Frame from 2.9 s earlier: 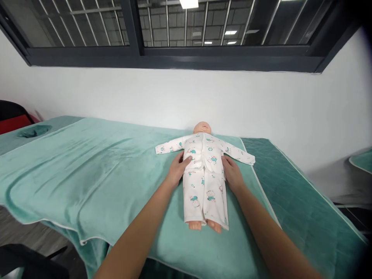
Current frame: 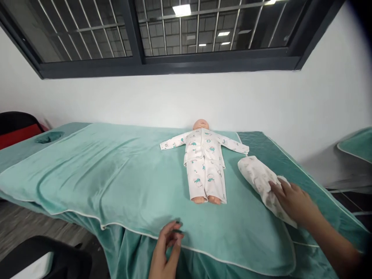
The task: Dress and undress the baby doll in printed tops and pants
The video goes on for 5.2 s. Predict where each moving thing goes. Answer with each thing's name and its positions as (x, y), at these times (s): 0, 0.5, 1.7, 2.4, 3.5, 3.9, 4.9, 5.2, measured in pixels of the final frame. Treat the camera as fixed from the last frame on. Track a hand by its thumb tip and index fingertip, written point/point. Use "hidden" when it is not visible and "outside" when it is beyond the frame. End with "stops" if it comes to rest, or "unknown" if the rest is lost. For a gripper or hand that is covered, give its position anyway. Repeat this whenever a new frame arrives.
cream patterned baby clothes bundle: (235, 191) (263, 177) stops

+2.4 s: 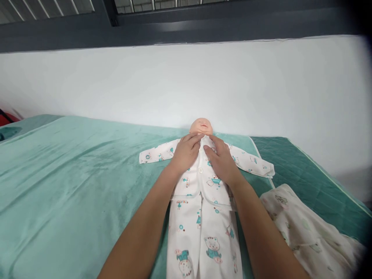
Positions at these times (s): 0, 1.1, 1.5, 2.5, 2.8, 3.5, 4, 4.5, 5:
left hand: (197, 141)/(206, 135) (197, 143)/(208, 141) (198, 142)/(204, 138) (197, 142)/(205, 138) (197, 143)/(207, 141) (197, 153)/(202, 150) (198, 152)/(203, 148) (203, 154)/(204, 151) (204, 157)/(209, 158)
right hand: (206, 146)/(207, 136) (206, 146)/(203, 136) (206, 147)/(203, 139) (208, 146)/(208, 139) (212, 146)/(210, 138) (211, 161)/(204, 154) (210, 161)/(202, 153) (210, 162)/(202, 155) (217, 159)/(214, 154)

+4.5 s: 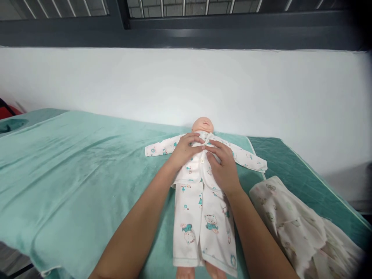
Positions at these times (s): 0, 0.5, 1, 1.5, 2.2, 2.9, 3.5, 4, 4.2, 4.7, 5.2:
baby doll: (203, 175) (203, 175) (203, 175) (203, 175) (203, 175) (203, 175) (203, 175) (203, 175) (203, 175) (203, 175) (201, 166)
white baby top with teal print: (202, 160) (205, 160) (203, 158) (203, 158) (204, 159) (182, 154) (175, 165) (174, 163) (174, 162) (172, 168) (177, 165)
left hand: (205, 147)/(205, 144) (206, 149)/(209, 150) (201, 161)/(202, 161) (202, 161)/(202, 163) (202, 164)/(206, 160) (182, 144)/(181, 145) (175, 144)/(180, 138) (169, 143)/(175, 137) (169, 143)/(175, 137) (175, 146)/(175, 137) (168, 144)/(174, 136)
right hand: (210, 153)/(203, 148) (217, 151)/(214, 147) (208, 158)/(206, 160) (206, 162)/(205, 163) (206, 158)/(204, 162) (221, 150)/(222, 149) (229, 151)/(225, 142) (233, 145)/(230, 146) (232, 143)/(229, 140) (178, 145)/(176, 142) (183, 142)/(177, 137)

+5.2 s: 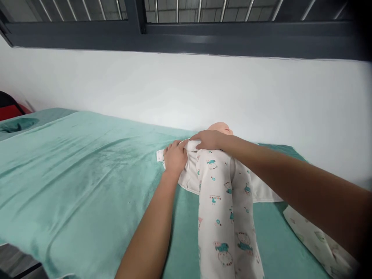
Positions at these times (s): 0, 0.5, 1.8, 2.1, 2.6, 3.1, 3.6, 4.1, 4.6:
baby doll: (223, 174) (232, 170) (223, 173) (223, 173) (223, 176) (219, 173) (211, 162) (216, 175) (216, 170)
white baby top with teal print: (191, 170) (198, 169) (251, 175) (249, 181) (247, 178) (244, 176) (233, 172) (247, 175) (247, 175)
white baby pants with teal print: (227, 215) (227, 215) (227, 215) (227, 215) (227, 215) (227, 215) (227, 215) (227, 215) (217, 208)
left hand: (183, 149)/(187, 140) (176, 152)/(180, 143) (242, 149)/(242, 148) (242, 159)/(243, 156) (242, 161)/(242, 158) (241, 159)/(240, 153) (234, 146)/(231, 140) (245, 154)/(241, 149) (205, 156)/(207, 147)
right hand: (198, 147)/(191, 141) (211, 140)/(204, 132) (254, 153)/(248, 148) (246, 154)/(246, 150) (252, 154)/(247, 149) (255, 154)/(250, 148) (257, 154)/(252, 148) (266, 145)/(268, 137) (221, 164)/(222, 144)

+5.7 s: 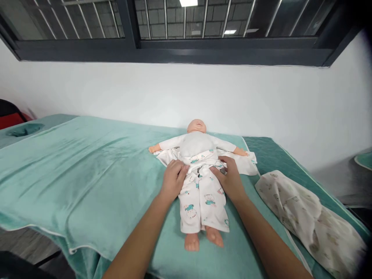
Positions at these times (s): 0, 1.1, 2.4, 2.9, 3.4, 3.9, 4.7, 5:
baby doll: (199, 159) (199, 159) (199, 159) (199, 159) (196, 149) (194, 148) (123, 140) (122, 142)
white baby pants with teal print: (202, 194) (200, 177) (202, 209) (166, 201) (167, 192) stops
left hand: (187, 164)/(185, 173) (189, 160)/(186, 160) (193, 227)/(183, 229) (142, 188)/(135, 194) (193, 158)/(185, 156) (184, 149)/(183, 149) (112, 141)/(117, 145) (117, 141)/(118, 134)
right hand: (213, 166)/(217, 157) (211, 170)/(213, 169) (217, 221)/(229, 228) (179, 251)/(185, 237) (204, 128)/(216, 124) (198, 121)/(204, 123) (133, 124)/(138, 120) (170, 131)/(175, 131)

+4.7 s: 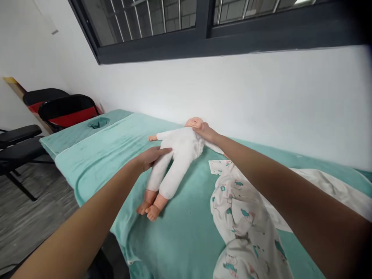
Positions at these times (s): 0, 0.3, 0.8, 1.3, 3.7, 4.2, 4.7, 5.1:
white baby top with teal print: (276, 201) (276, 201) (309, 206) outside outside hidden hidden hidden
white baby pants with teal print: (241, 225) (241, 225) (233, 245) (271, 263) outside hidden hidden hidden
cream patterned baby clothes bundle: (331, 186) (331, 186) (331, 186) (331, 186) (331, 186) (331, 186) hidden outside
left hand: (173, 149)/(173, 151) (179, 151)/(180, 141) (291, 215)/(277, 211) outside unknown
right hand: (191, 128)/(194, 122) (233, 141)/(237, 141) (298, 180)/(304, 180) outside outside unknown

